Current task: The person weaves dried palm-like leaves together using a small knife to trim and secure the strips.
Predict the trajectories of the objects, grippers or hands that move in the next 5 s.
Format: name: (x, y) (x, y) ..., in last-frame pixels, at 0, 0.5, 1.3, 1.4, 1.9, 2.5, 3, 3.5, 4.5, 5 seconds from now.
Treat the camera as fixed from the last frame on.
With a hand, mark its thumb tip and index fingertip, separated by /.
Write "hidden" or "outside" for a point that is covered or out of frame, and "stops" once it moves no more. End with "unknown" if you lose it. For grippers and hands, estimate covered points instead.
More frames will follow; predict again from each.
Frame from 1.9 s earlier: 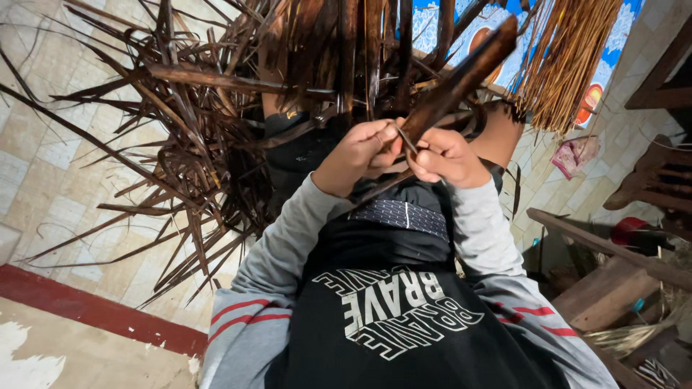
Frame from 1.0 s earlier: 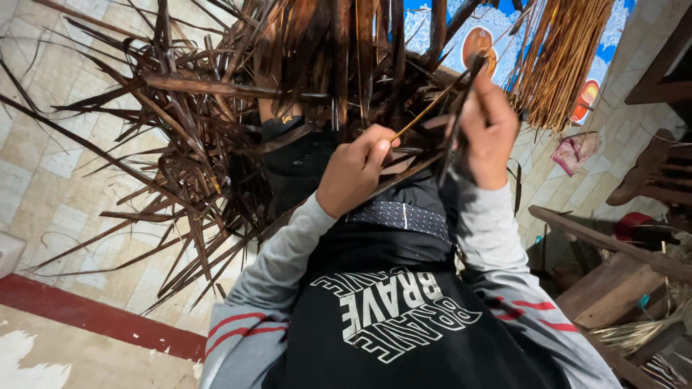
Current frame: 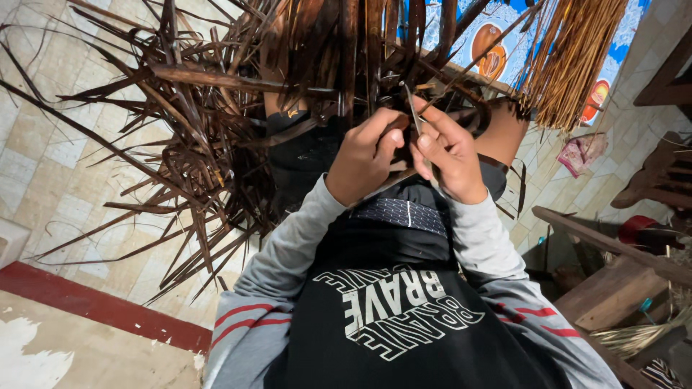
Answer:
small knife: (418, 128) (444, 125) (413, 123) (415, 123) (433, 132) (459, 119) (438, 137) (465, 116) (482, 119) (421, 141)
dried brown palm leaf with golden midrib: (432, 99) (423, 113) (436, 100) (437, 100) (439, 93) (437, 94) (430, 97) (436, 102) (431, 103) (458, 91)
left hand: (398, 128)/(408, 125) (397, 140)/(404, 130) (409, 137)/(413, 114) (400, 131)/(411, 114) (399, 134)/(410, 111) (397, 137)/(408, 111) (392, 137)/(405, 114) (410, 154)/(416, 121) (389, 147)/(394, 142) (408, 135)/(409, 137)
right hand: (422, 138)/(419, 101) (434, 117)/(434, 83) (419, 139)/(415, 100) (420, 137)/(416, 101) (438, 126)/(428, 95) (457, 104)/(461, 67) (425, 137)/(418, 90) (466, 98)/(457, 68) (478, 109)/(465, 92) (424, 147)/(406, 132)

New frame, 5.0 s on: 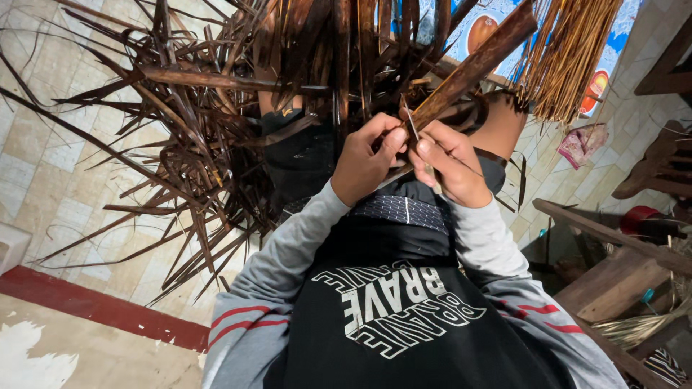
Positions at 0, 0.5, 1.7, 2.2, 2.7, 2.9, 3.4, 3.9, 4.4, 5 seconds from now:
small knife: (417, 138) (416, 142) (525, 93) (412, 141) (420, 136) (489, 100) (501, 103) (483, 99) (516, 81) (449, 128)
dried brown palm leaf with golden midrib: (454, 86) (449, 88) (449, 115) (422, 113) (428, 109) (441, 125) (434, 129) (441, 114) (449, 112) (436, 106)
left hand: (405, 132)/(406, 134) (401, 134)/(401, 152) (399, 159)/(385, 177) (397, 141)/(394, 158) (399, 143)/(401, 160) (392, 163)/(401, 179) (404, 157)/(411, 162) (401, 150)/(401, 147) (400, 155)/(400, 155) (407, 144)/(409, 146)
right hand: (421, 144)/(402, 129) (422, 153)/(404, 126) (541, 61)/(539, 49) (420, 152)/(405, 119) (429, 146)/(412, 127) (493, 92)/(476, 69) (497, 88)/(484, 53) (487, 90)/(472, 70) (531, 59)/(510, 38) (452, 121)/(432, 96)

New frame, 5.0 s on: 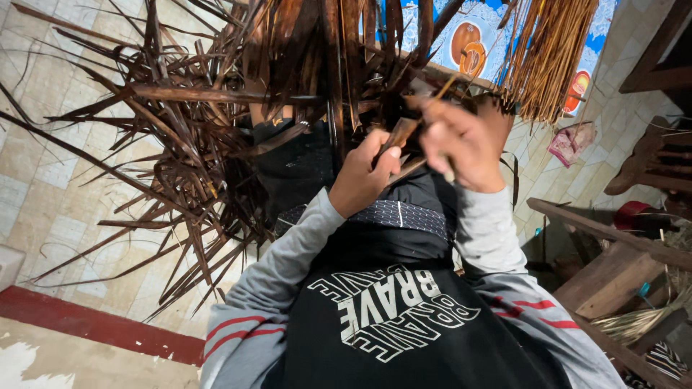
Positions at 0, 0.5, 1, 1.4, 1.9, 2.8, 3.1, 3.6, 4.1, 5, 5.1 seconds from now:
small knife: (435, 132) (441, 131) (444, 133) (481, 113) (425, 139) (413, 149) (460, 122) (452, 137) (475, 114) (489, 110) (498, 103)
dried brown palm leaf with golden midrib: (422, 111) (420, 117) (426, 119) (435, 112) (430, 107) (427, 109) (426, 117) (424, 127) (439, 131) (442, 124) (430, 110)
left hand: (395, 149)/(398, 152) (393, 150)/(401, 154) (395, 154)/(391, 170) (389, 142)/(401, 157) (396, 143)/(400, 142) (396, 141)/(401, 152) (402, 151)/(400, 170) (396, 154)/(403, 167) (397, 167)/(403, 179) (404, 163)/(411, 179) (402, 152)/(414, 161)
right hand: (437, 125)/(417, 102) (432, 131)/(420, 94) (435, 127)/(441, 135) (492, 89)/(473, 68) (428, 140)/(417, 110) (417, 150)/(405, 133) (455, 120)/(451, 82) (464, 132)/(439, 94) (480, 105)/(459, 79) (498, 88)/(485, 61) (518, 84)/(507, 52)

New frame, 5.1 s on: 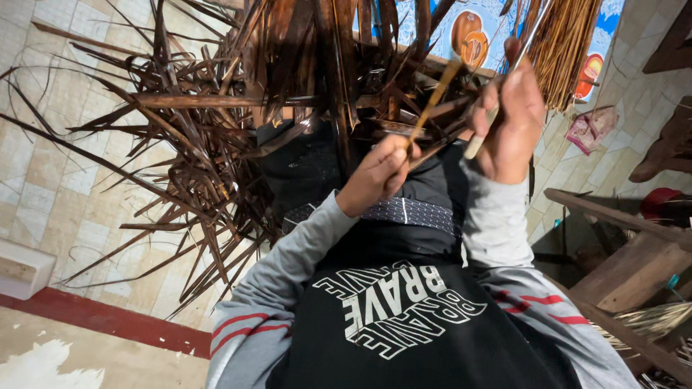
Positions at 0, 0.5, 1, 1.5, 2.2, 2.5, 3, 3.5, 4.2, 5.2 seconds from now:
small knife: (500, 95) (423, 149) (450, 133) (413, 142) (474, 100) (394, 141) (484, 76) (434, 117) (432, 104) (397, 149)
dried brown palm leaf with golden midrib: (430, 106) (354, 138) (385, 136) (423, 118) (405, 123) (413, 103) (417, 114) (413, 112) (408, 111) (408, 104)
left hand: (403, 149)/(416, 158) (391, 131)/(382, 130) (378, 139)/(377, 123) (399, 147)/(405, 143) (382, 155)/(386, 140) (386, 140)/(394, 134) (389, 163)/(400, 159) (389, 151)/(396, 143) (387, 145)/(393, 136) (380, 145)/(386, 145)
right hand: (520, 75)/(508, 42) (427, 149)/(406, 135) (454, 131)/(444, 122) (415, 151)/(410, 127) (469, 85)/(463, 63) (397, 152)/(393, 114) (494, 55)/(476, 33) (434, 104)/(415, 90) (433, 96)/(420, 77) (398, 150)/(377, 123)

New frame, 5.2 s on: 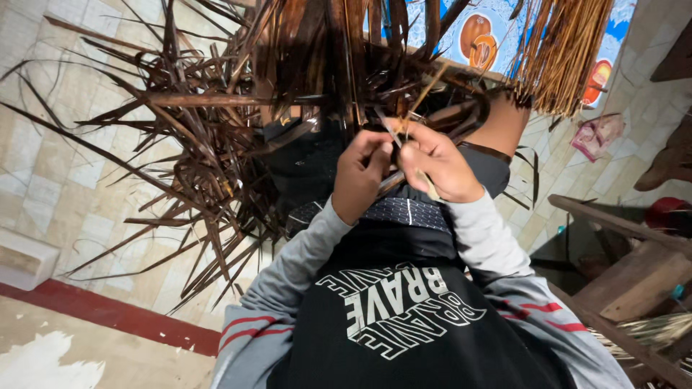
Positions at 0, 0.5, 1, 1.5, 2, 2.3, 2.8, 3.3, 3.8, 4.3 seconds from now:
small knife: (404, 149) (402, 153) (440, 126) (465, 107) (420, 124) (526, 75) (460, 101) (498, 40) (459, 87) (444, 107)
dried brown palm leaf with golden midrib: (416, 105) (411, 108) (398, 108) (401, 119) (382, 80) hidden hidden hidden hidden hidden
long dark brown palm leaf: hidden hidden hidden hidden hidden hidden (398, 9) (439, 46) (439, 34) (452, 55)
left hand: (387, 145)/(393, 145) (381, 147)/(389, 138) (368, 149)/(374, 140) (362, 147)/(371, 138) (380, 99)/(390, 73) (370, 86)/(348, 47) (385, 114)/(366, 76) (359, 157)/(363, 126) (359, 132)/(354, 94) (372, 129)/(369, 87)
right hand: (405, 150)/(384, 122) (402, 156)/(388, 126) (446, 107)/(438, 119) (450, 98)/(461, 68) (415, 129)/(421, 118) (511, 72)/(513, 76) (441, 103)/(447, 80) (470, 28)/(471, 36) (461, 59)/(446, 71) (418, 103)/(422, 108)

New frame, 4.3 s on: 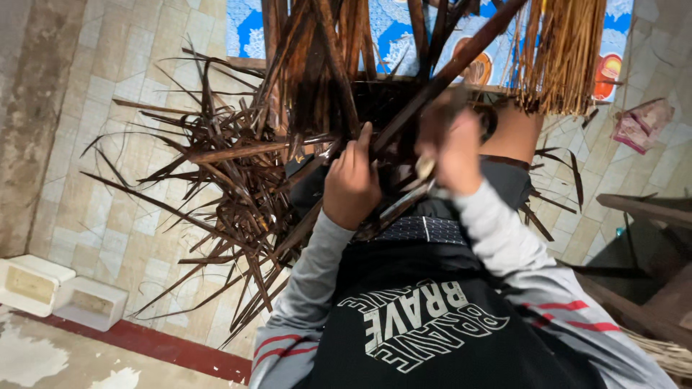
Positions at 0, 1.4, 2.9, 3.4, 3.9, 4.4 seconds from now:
small knife: (443, 130) (403, 155) (424, 139) (441, 140) (425, 164) (461, 114)
long dark brown palm leaf: (438, 84) (440, 100) (416, 104) (422, 97) (434, 116) (445, 98)
left hand: (375, 159)/(368, 123) (391, 147)/(389, 145) (406, 164)/(407, 172) (404, 170)/(403, 175) (398, 169)/(404, 168) (391, 170)/(400, 169)
right hand: (418, 129)/(422, 134) (412, 152)/(398, 126) (426, 145)/(417, 118) (443, 129)/(427, 129) (423, 166)/(405, 131) (451, 106)/(441, 102)

